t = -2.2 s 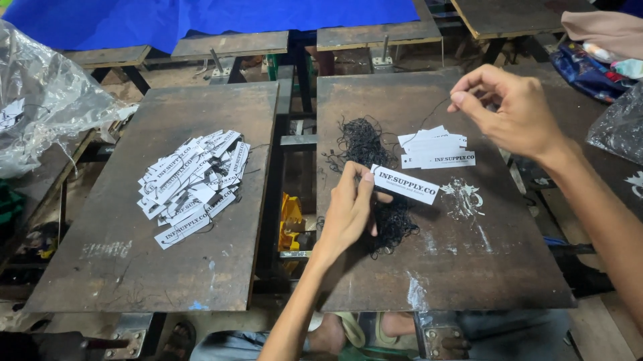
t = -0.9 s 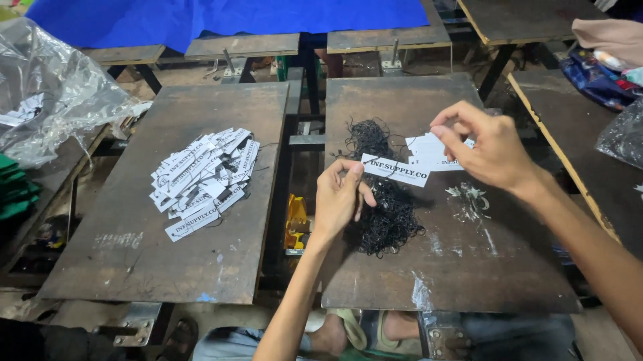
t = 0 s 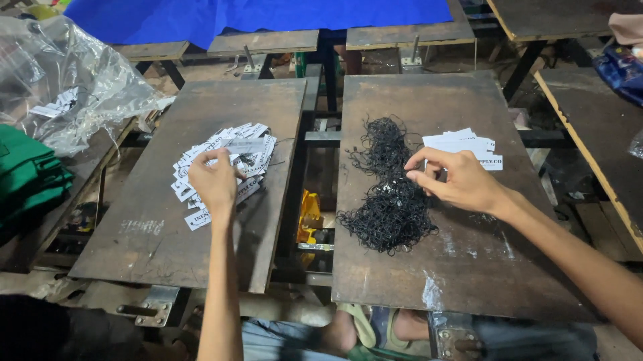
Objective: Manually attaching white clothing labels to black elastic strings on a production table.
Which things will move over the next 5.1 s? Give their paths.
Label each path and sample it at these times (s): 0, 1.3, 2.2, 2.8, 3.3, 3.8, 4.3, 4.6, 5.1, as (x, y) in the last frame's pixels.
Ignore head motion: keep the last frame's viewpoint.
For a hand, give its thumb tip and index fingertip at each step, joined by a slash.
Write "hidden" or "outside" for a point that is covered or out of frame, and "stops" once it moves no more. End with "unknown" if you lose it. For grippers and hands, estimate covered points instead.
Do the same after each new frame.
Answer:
left hand: (224, 150)/(226, 151) (239, 169)/(236, 185) (381, 175)/(379, 187) (396, 171)/(393, 184) (398, 166)/(397, 180) (399, 167)/(403, 176) (414, 197)/(416, 184) (391, 204)/(395, 196) (400, 197)/(405, 185)
right hand: (415, 178)/(406, 173) (451, 153)/(449, 149) (440, 170)/(441, 169) (422, 178)/(422, 177) (429, 172)/(427, 176) (437, 164)/(441, 164) (447, 146)/(445, 146) (458, 137)/(455, 135) (454, 132)/(455, 131)

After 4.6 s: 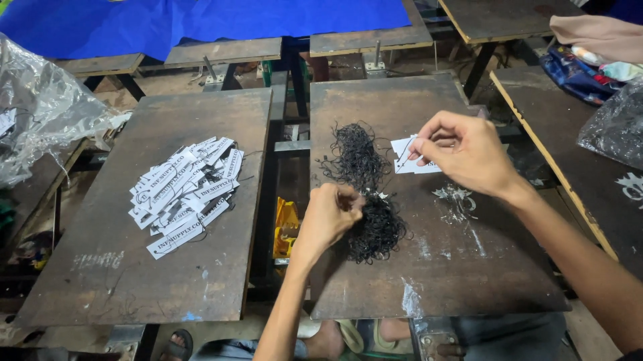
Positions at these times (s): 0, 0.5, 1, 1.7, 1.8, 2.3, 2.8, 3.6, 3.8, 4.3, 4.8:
white printed clothing label: (432, 164) (432, 164) (432, 164) (432, 164) (432, 164) (432, 164) (432, 164) (429, 157) (426, 155) (391, 189) (384, 193)
black elastic string: (390, 176) (392, 176) (400, 174) (403, 195) (401, 200) (396, 248) (382, 253) stops
left hand: (362, 214)/(365, 204) (369, 208)/(374, 195) (381, 203)/(387, 197) (398, 192)/(397, 186) (403, 185)/(405, 179) (397, 196)/(395, 186) (370, 200)/(373, 190) (376, 198)/(378, 190) (377, 198)/(376, 190) (380, 204)/(385, 193) (376, 204)/(382, 194)
right hand: (420, 144)/(417, 142) (415, 140)/(417, 139) (413, 136)/(414, 136) (411, 164)/(409, 159) (407, 172)/(405, 169) (398, 233)/(395, 232) (430, 169)/(429, 157) (441, 159)/(440, 157) (437, 156)/(435, 154) (389, 192)/(389, 187) (386, 191)/(382, 190)

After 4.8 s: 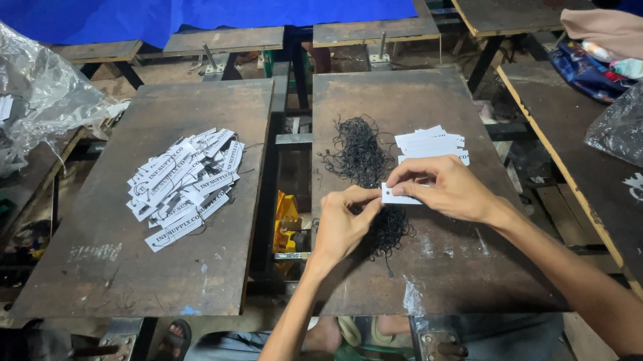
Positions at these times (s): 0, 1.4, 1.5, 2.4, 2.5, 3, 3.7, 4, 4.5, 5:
white printed clothing label: (404, 195) (414, 198) (411, 195) (378, 173) (376, 166) (386, 189) (337, 167) (230, 168) (214, 189) (214, 183)
black elastic string: (386, 251) (400, 174) (404, 165) (384, 173) (375, 176) (380, 186) (326, 172) hidden hidden hidden
left hand: (380, 200)/(387, 190) (383, 196)/(380, 205) (381, 195)/(378, 205) (352, 182)/(353, 186) (350, 177)/(352, 179) (355, 181)/(362, 180) (315, 179)/(317, 176) (217, 181)/(220, 180) (193, 191)/(191, 194) (196, 191)/(189, 188)
right hand: (391, 187)/(386, 186) (431, 147)/(425, 143) (434, 132)/(432, 135) (430, 166)/(426, 165) (417, 187)/(412, 189) (416, 155)/(413, 156) (397, 196)/(390, 193) (406, 189)/(400, 187) (407, 191)/(401, 189) (430, 167)/(425, 166)

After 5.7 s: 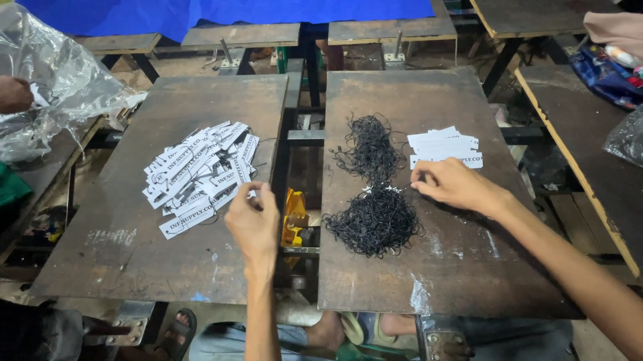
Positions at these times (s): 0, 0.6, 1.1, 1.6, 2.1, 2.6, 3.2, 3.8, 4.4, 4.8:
white printed clothing label: (452, 160) (452, 160) (452, 160) (452, 160) (452, 160) (447, 157) (428, 173) (418, 181) (424, 179) (417, 183)
black elastic string: hidden (405, 174) (401, 193) (399, 199) (392, 222) (386, 261) (375, 232) (375, 231) (376, 227) (395, 181)
left hand: (265, 190)/(270, 188) (379, 178)/(399, 197) (383, 141)/(393, 140) (391, 167)/(395, 165) (387, 189)/(394, 186) (402, 212)/(406, 207) (386, 179)/(393, 179) (388, 180)/(401, 181) (387, 178)/(400, 185) (390, 186)/(399, 189)
right hand: (420, 190)/(415, 188) (424, 149)/(431, 148) (412, 235)/(419, 230) (420, 228)/(414, 218) (449, 164)/(449, 159) (450, 164)/(450, 156) (412, 174)/(412, 161) (400, 179)/(396, 174) (402, 174)/(397, 174) (407, 168)/(401, 167)

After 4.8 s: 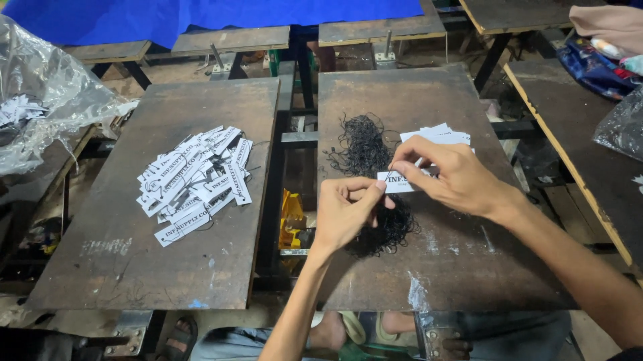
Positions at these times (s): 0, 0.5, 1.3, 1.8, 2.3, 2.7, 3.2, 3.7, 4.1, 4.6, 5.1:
white printed clothing label: (404, 180) (405, 180) (391, 173) (382, 172) (379, 180) (355, 166) (187, 140) (156, 153) (168, 160) hidden hidden
black elastic string: (387, 178) (407, 146) (367, 169) (365, 177) (369, 174) (337, 173) hidden hidden hidden hidden hidden
left hand: (383, 184)/(392, 187) (374, 184)/(385, 201) (356, 174)/(364, 195) (354, 171)/(360, 189) (347, 174)/(359, 192) (322, 174)/(335, 187) (164, 155)/(180, 166) (126, 160)/(135, 172) (124, 157)/(141, 183) (250, 168)/(256, 185) (313, 177)/(316, 193)
right hand: (398, 165)/(393, 165) (449, 102)/(446, 104) (433, 171)/(429, 166) (404, 201)/(397, 199) (417, 144)/(416, 141) (391, 195)/(387, 192) (389, 195)/(384, 191) (403, 190)/(399, 186) (418, 189)/(416, 182) (404, 175)/(401, 174) (393, 173)/(395, 177)

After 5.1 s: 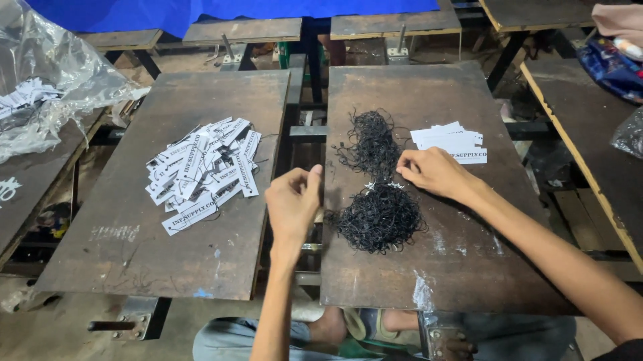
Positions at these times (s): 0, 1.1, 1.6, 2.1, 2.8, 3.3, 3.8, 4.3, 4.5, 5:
white printed clothing label: (463, 155) (463, 155) (463, 155) (463, 155) (463, 155) (451, 154) (446, 179) (428, 191) (428, 190) (416, 194)
black elastic string: hidden (421, 165) (434, 165) (423, 182) (409, 250) (403, 243) (397, 242) stops
left hand: (322, 172)/(324, 188) (403, 172)/(391, 141) (383, 172)/(382, 146) (417, 161)/(424, 162) (424, 235)/(428, 219) (407, 215)/(407, 210) (397, 196)/(400, 191) (395, 193)/(399, 185) (392, 195)/(400, 186) (395, 198)/(399, 192)
right hand: (402, 171)/(404, 175) (437, 142)/(433, 146) (451, 131)/(446, 138) (439, 168)/(435, 174) (462, 169)/(461, 157) (464, 159)/(467, 153) (438, 183)/(435, 172) (416, 194)/(414, 184) (415, 190)/(412, 181) (405, 190)/(395, 186)

